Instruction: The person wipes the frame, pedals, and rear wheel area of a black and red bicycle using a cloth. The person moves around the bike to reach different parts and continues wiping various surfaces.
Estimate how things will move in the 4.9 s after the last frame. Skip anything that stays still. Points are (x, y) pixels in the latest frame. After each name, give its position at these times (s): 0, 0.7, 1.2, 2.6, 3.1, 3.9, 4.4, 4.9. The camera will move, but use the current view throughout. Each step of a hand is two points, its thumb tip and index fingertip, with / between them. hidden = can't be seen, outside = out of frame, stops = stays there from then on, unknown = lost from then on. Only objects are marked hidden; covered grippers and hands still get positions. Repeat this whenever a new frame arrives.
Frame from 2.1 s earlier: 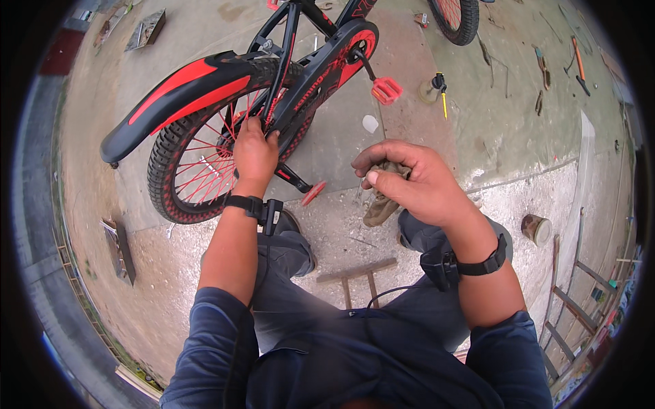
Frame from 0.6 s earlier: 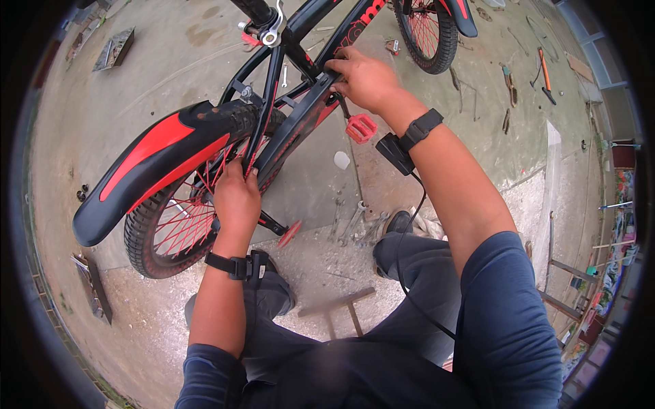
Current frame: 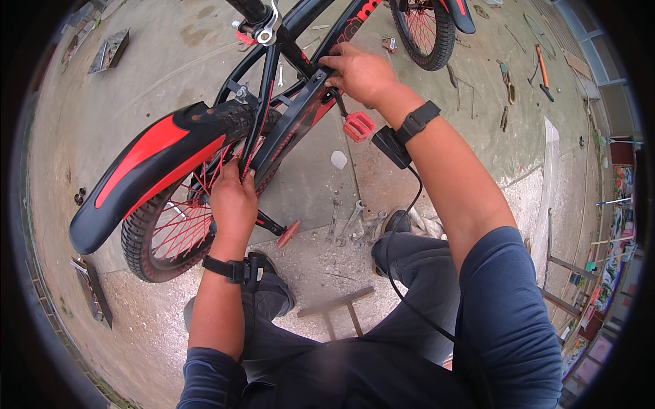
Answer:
dirty brown cloth: hidden (392, 106) (482, 149) (342, 226) (344, 251) (343, 231) (342, 238) (346, 242)
left hand: (248, 171)/(237, 161) (248, 169)/(234, 155) (246, 171)/(230, 151) (316, 236)/(352, 232) (348, 258)/(345, 244) (265, 202)/(256, 188) (244, 170)/(230, 149) (243, 164)/(232, 149)
right hand: (329, 83)/(323, 64) (367, 70)/(367, 58) (488, 99)/(475, 104) (324, 228)/(329, 224) (329, 219)/(337, 232) (333, 209)/(334, 214) (335, 217)/(335, 220) (336, 223)/(334, 224)

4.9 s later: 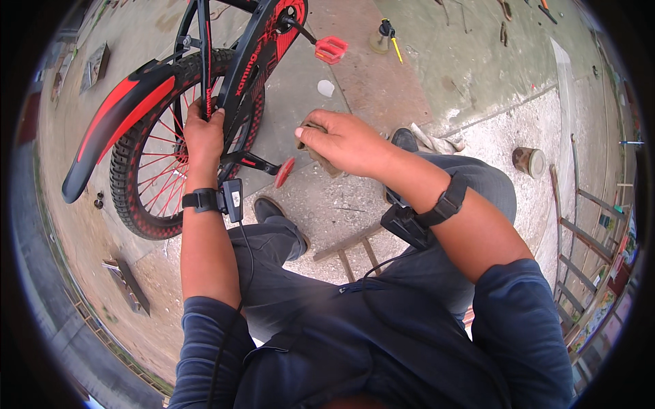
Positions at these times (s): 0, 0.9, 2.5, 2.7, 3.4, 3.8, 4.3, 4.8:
dirty brown cloth: (320, 155) (270, 75) (302, 25) (302, 24) (307, 21) (311, 18) (388, 14) (360, 121)
left hand: (218, 109)/(207, 100) (211, 112)/(204, 103) (215, 113)/(204, 106) (215, 113)/(203, 105) (214, 113)/(202, 103) (203, 123)/(198, 111) (166, 149)/(168, 141) (157, 164)/(159, 155)
right hand: (300, 134)/(308, 140) (278, 61)/(276, 57) (281, 14)/(269, 2) (277, 14)/(268, 2) (280, 11)/outside (289, 1)/outside outside (335, 103)/(327, 77)

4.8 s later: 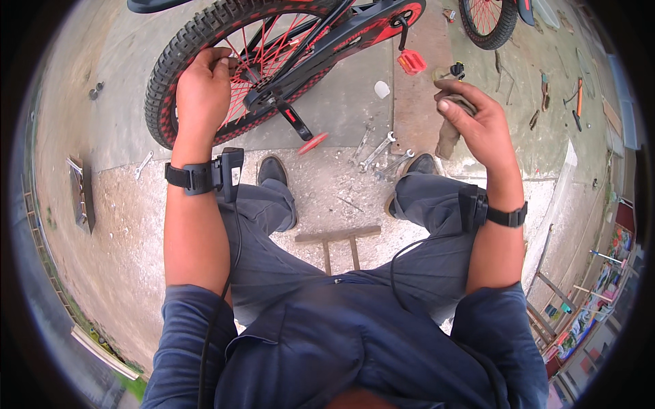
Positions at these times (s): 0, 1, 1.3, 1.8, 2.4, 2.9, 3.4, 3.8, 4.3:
dirty brown cloth: (450, 127) (442, 120) (440, 121) (438, 121) (500, 93) (508, 97) (408, 96) (409, 85) (419, 81)
right hand: (442, 104)/(441, 82) (426, 100)/(427, 84) (425, 102)/(424, 87) (425, 100)/(423, 82) (511, 64)/(502, 61) (522, 71)/(506, 67) (414, 70)/(407, 75) (417, 69)/(409, 70) (429, 62)/(423, 64)

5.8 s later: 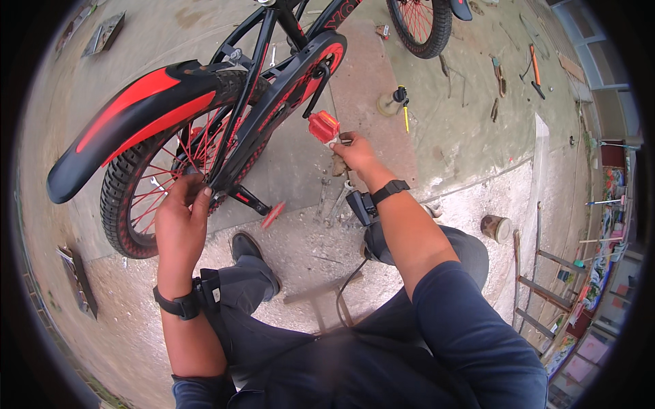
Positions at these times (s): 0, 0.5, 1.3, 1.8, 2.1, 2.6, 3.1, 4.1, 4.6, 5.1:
dirty brown cloth: (340, 162) (363, 167) (317, 58) (302, 59) (246, 143) (331, 39) (333, 34) (334, 31) (347, 34) (306, 42)
left hand: (203, 191)/(197, 179) (291, 225)/(277, 197) (267, 212)/(255, 192) (258, 212)/(246, 197) (260, 210)/(250, 195) (248, 214)/(243, 194) (248, 201)/(243, 184) (250, 191)/(245, 176) (254, 187)/(250, 171) (250, 186)/(244, 170)
right hand: (332, 143)/(340, 137) (352, 157)/(349, 148) (313, 67)/(322, 50) (294, 70)/(293, 61) (249, 147)/(241, 134) (331, 45)/(344, 31) (344, 43)/(347, 32) (333, 23)/(342, 13) (343, 25)/(349, 25) (313, 47)/(311, 39)

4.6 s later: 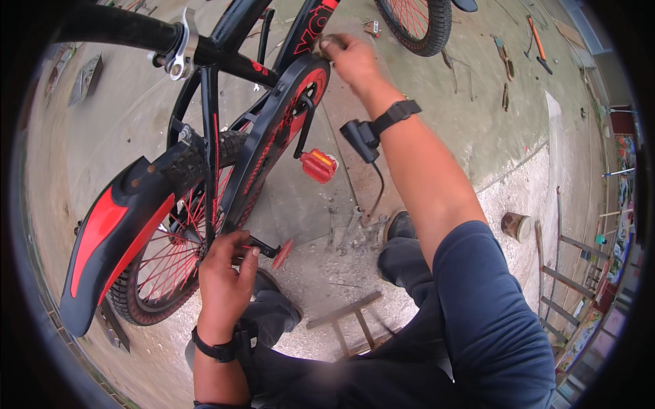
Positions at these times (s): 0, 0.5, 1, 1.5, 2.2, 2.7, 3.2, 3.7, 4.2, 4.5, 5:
dirty brown cloth: (330, 45) (279, 72) (258, 108) (290, 76) (291, 102) (274, 106) (253, 112) (251, 129) (253, 167) (248, 152) (224, 177)
left hand: (253, 251)/(244, 235) (248, 253)/(238, 237) (246, 251)/(237, 234) (246, 254)/(235, 236) (238, 225)/(224, 204) (241, 213)/(222, 186) (241, 214)/(224, 184) (231, 215)/(222, 184) stops
right hand: (322, 36)/(331, 34) (288, 77)/(283, 66) (265, 107)/(258, 90) (296, 79)/(290, 72) (295, 103)/(293, 98) (283, 119)/(280, 118) (247, 125)/(248, 107) (239, 138)/(241, 122) (241, 157)/(253, 147) (234, 151)/(239, 135) (236, 177)/(232, 173)

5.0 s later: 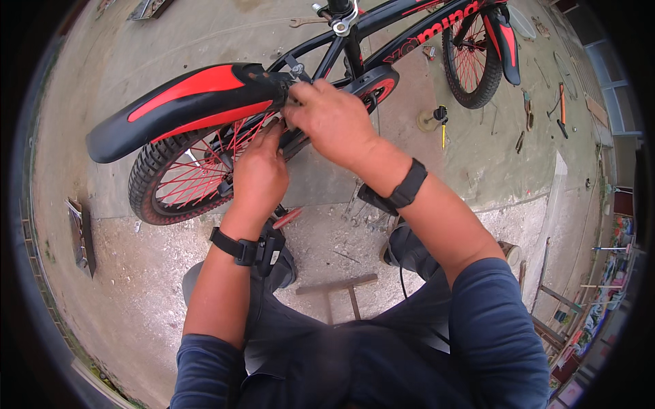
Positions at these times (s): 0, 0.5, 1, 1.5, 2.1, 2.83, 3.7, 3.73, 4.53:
dirty brown cloth: (291, 110) (281, 137) (347, 207) (270, 136) (280, 118) (221, 177) (326, 133) (320, 138) (248, 193)
left hand: (276, 150)/(280, 122) (269, 152)/(275, 128) (329, 213)/(323, 191) (268, 147)/(257, 135) (280, 136)/(265, 124) (219, 187)/(207, 176) (280, 209)/(275, 198) (279, 212)/(273, 200) (205, 198)/(206, 193)
right hand: (302, 114)/(299, 110) (297, 138)/(288, 132) (345, 198)/(337, 185) (353, 189)/(348, 156) (358, 193)/(353, 160) (368, 179)/(364, 149) (321, 135)/(325, 132) (314, 137)/(320, 135) (242, 184)/(251, 181)

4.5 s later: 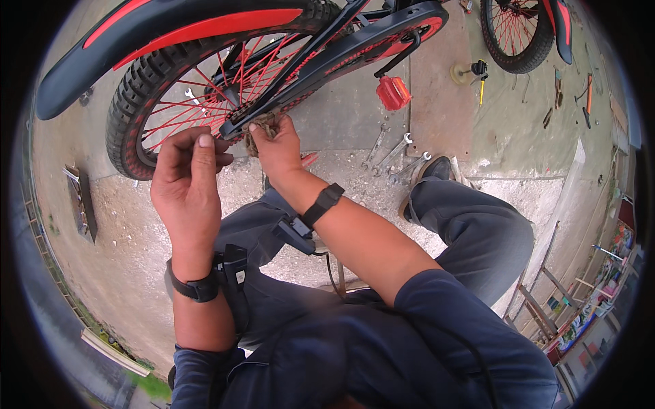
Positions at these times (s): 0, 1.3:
dirty brown cloth: (261, 133) (340, 82)
right hand: (253, 123)/(265, 119) (337, 72)/(343, 74)

